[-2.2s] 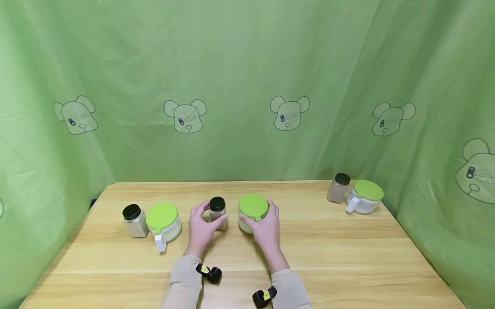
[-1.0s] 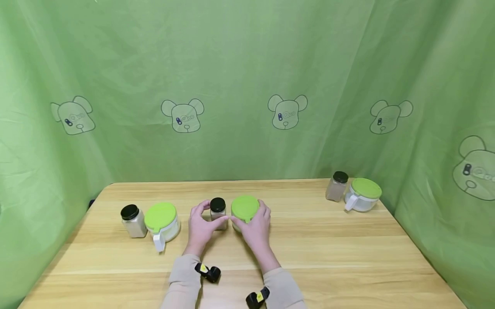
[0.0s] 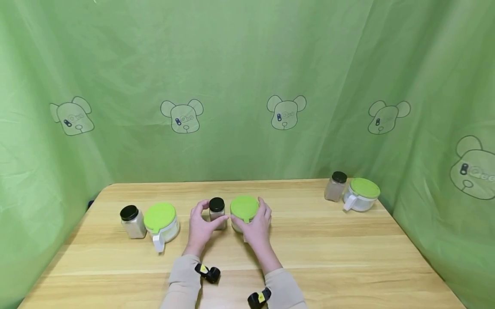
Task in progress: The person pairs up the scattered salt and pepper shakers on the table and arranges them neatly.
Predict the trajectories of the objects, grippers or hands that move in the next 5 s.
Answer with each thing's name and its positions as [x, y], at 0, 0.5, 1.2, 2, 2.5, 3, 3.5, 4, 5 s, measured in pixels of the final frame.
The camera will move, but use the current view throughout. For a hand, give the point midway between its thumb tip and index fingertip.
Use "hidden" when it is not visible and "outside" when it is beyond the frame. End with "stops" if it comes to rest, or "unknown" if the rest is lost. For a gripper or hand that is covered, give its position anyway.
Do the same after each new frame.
left hand: [232, 207] [232, 202] [239, 199] [268, 212] [287, 224] [302, 234] [315, 228] [325, 214] [326, 200]
right hand: [258, 206] [266, 198] [292, 191] [323, 193] [345, 195] [357, 189] [368, 183] [377, 179] [373, 185]

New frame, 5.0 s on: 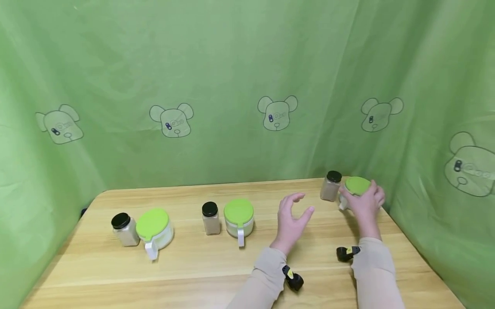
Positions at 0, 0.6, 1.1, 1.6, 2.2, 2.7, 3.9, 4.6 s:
left hand: [320, 200] [327, 200] [331, 198] [333, 193] [336, 188] [339, 186] [343, 183] [338, 183]

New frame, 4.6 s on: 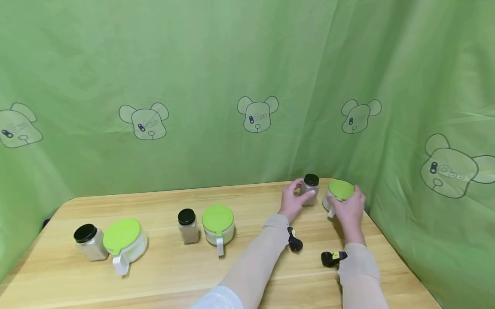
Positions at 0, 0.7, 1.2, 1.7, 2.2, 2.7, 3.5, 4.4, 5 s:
square glass shaker with black cap: [309, 190] [307, 192] [304, 194] [302, 197] [298, 200] [295, 202] [291, 208] [286, 212] [282, 214]
seasoning pot with green lid: [340, 197] [340, 194] [341, 196] [338, 195] [334, 196] [333, 197] [328, 200] [317, 203] [315, 206]
left hand: [321, 185] [319, 187] [316, 188] [314, 191] [311, 193] [309, 196] [304, 200] [300, 204] [295, 205]
right hand: [354, 190] [355, 186] [355, 186] [352, 186] [348, 187] [347, 187] [341, 189] [331, 193] [328, 196]

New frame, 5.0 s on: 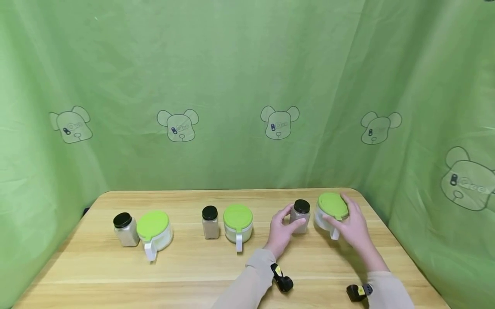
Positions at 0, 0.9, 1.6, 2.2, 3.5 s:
seasoning pot with green lid: [331, 212] [329, 216] [327, 220] [323, 222] [322, 224]
right hand: [345, 203] [342, 206] [338, 210] [335, 211] [335, 216]

